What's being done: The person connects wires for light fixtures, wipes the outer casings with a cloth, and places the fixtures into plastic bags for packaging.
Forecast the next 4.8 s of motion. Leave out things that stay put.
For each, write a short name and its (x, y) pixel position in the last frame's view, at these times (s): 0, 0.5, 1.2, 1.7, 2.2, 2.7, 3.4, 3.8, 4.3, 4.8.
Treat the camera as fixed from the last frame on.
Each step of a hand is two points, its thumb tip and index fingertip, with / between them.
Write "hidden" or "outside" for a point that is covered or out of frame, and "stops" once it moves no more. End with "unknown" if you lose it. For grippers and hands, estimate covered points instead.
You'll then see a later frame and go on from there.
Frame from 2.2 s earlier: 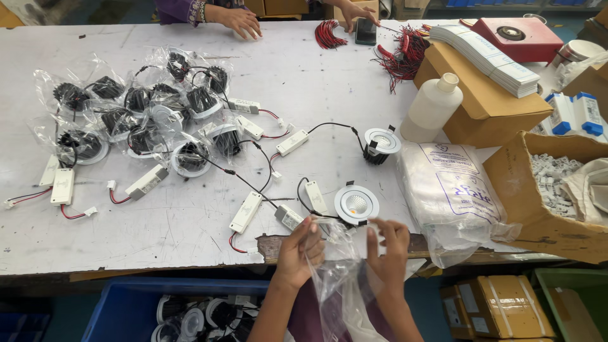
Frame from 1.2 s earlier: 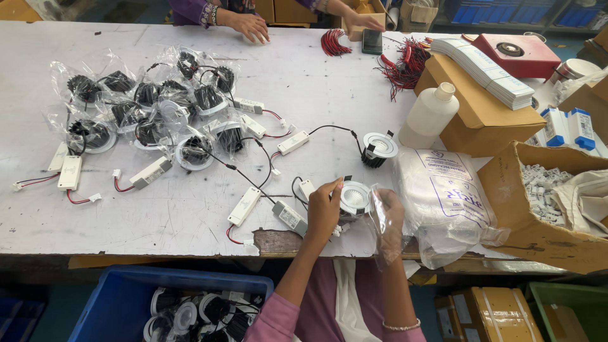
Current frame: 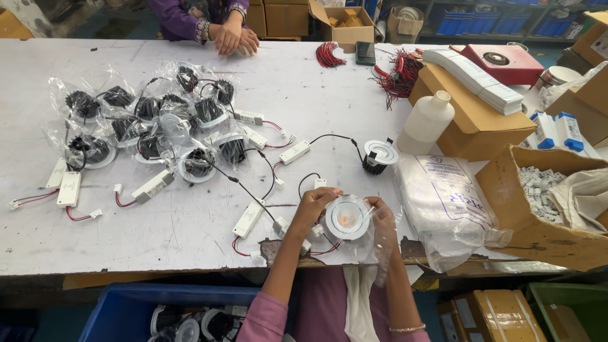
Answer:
white round downlight with wired driver: (347, 218) (339, 218) (336, 221) (334, 223) (325, 221) (329, 220) (328, 221) (333, 221) stops
clear plastic bag: (366, 228) (348, 227) (347, 224) (346, 225) (342, 217) (347, 219) (353, 223) (350, 219) (343, 215) (344, 218)
left hand: (336, 192)/(340, 196) (331, 194)/(332, 199) (335, 195)/(330, 195) (331, 197)/(326, 198) (315, 186)/(313, 189) (317, 190)/(314, 194) (319, 189)/(315, 193) (316, 193)/(309, 196) (320, 202)/(311, 201) (321, 200)/(311, 201)
right hand: (368, 209)/(363, 204) (350, 196)/(351, 201) (344, 191)/(346, 193) (335, 192)/(339, 195) (333, 182)/(331, 191) (381, 182)/(382, 173) (363, 207)/(353, 213) (357, 217)/(347, 215) stops

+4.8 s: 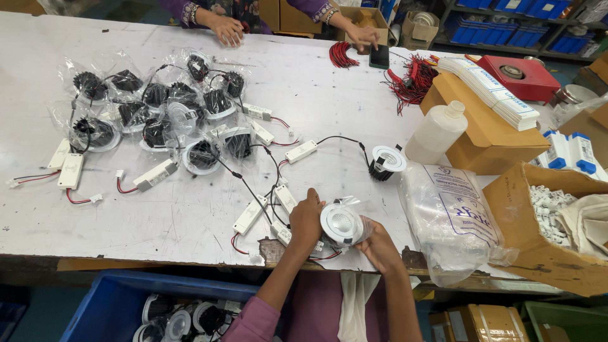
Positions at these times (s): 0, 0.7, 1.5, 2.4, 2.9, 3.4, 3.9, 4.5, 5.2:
white round downlight with wired driver: (341, 224) (339, 220) (335, 216) (300, 179) (325, 182) (327, 189) (265, 175) (251, 153) (251, 153)
clear plastic bag: (348, 220) (345, 216) (343, 216) (302, 180) (324, 178) (325, 185) (265, 172) (252, 157) (252, 157)
left hand: (325, 201)/(316, 201) (317, 196)/(307, 198) (314, 195)/(305, 198) (311, 169)/(306, 162) (314, 200)/(309, 204) (321, 250)/(307, 210) (270, 206)/(268, 174) (239, 187)/(227, 169) (321, 235)/(325, 231)
right hand: (362, 220)/(350, 216) (361, 236)/(350, 217) (354, 223)/(349, 216) (334, 189)/(333, 175) (319, 187)/(340, 166) (332, 186)/(337, 189) (280, 195)/(289, 165) (509, 192)/(511, 188) (495, 267)/(486, 268)

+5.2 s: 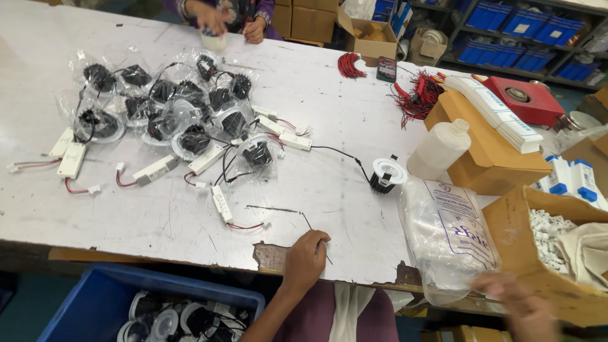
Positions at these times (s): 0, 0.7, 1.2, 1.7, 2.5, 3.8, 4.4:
clear plastic bag: hidden hidden hidden hidden hidden (470, 303) (373, 272)
left hand: (322, 243)/(326, 239) (325, 246)/(327, 243) (326, 250)/(327, 247) (326, 251)/(329, 249) (445, 315)/(452, 269) (404, 270)/(393, 233) (332, 239)/(330, 246)
right hand: (496, 291)/(487, 291) (437, 244)/(446, 239) (441, 270)/(448, 270) (443, 274)/(458, 262) (451, 276)/(454, 279) (529, 316)/(518, 312) (429, 281)/(422, 289)

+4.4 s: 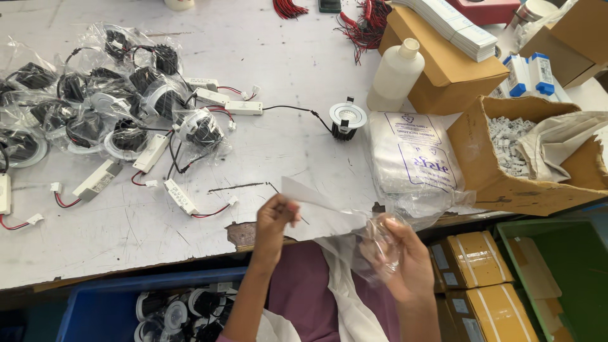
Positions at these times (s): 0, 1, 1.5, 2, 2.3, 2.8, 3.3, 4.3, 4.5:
clear plastic bag: (340, 226) (310, 216) (317, 208) (317, 212) (314, 218) (321, 234) (326, 230) (341, 243) (325, 237)
left hand: (296, 204)/(296, 210) (261, 196)/(268, 222) (277, 201)/(276, 207) (276, 202)/(278, 211) (269, 196)/(272, 211) (278, 206)/(276, 210) (281, 201)/(281, 225) (319, 246)/(307, 249) (319, 242)/(317, 240)
right hand: (393, 222)/(387, 231) (365, 223)/(362, 241) (369, 220)/(365, 236) (365, 225)/(361, 240) (366, 221)/(360, 235) (374, 217)/(367, 224) (371, 211)/(367, 218) (341, 237)/(348, 237) (320, 226)/(325, 225)

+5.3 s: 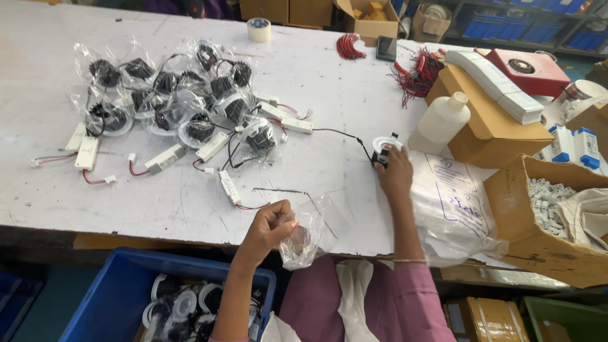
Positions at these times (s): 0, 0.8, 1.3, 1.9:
white round downlight with wired driver: (386, 150) (350, 192) stops
clear plastic bag: (304, 236) (329, 264) (369, 236) (353, 228)
left hand: (296, 224)/(278, 224) (323, 232)/(322, 200) (334, 219)/(348, 232) (337, 208)/(335, 208)
right hand: (378, 162)/(388, 146) (338, 253)/(331, 238) (369, 220)/(360, 217) (377, 202)/(373, 201)

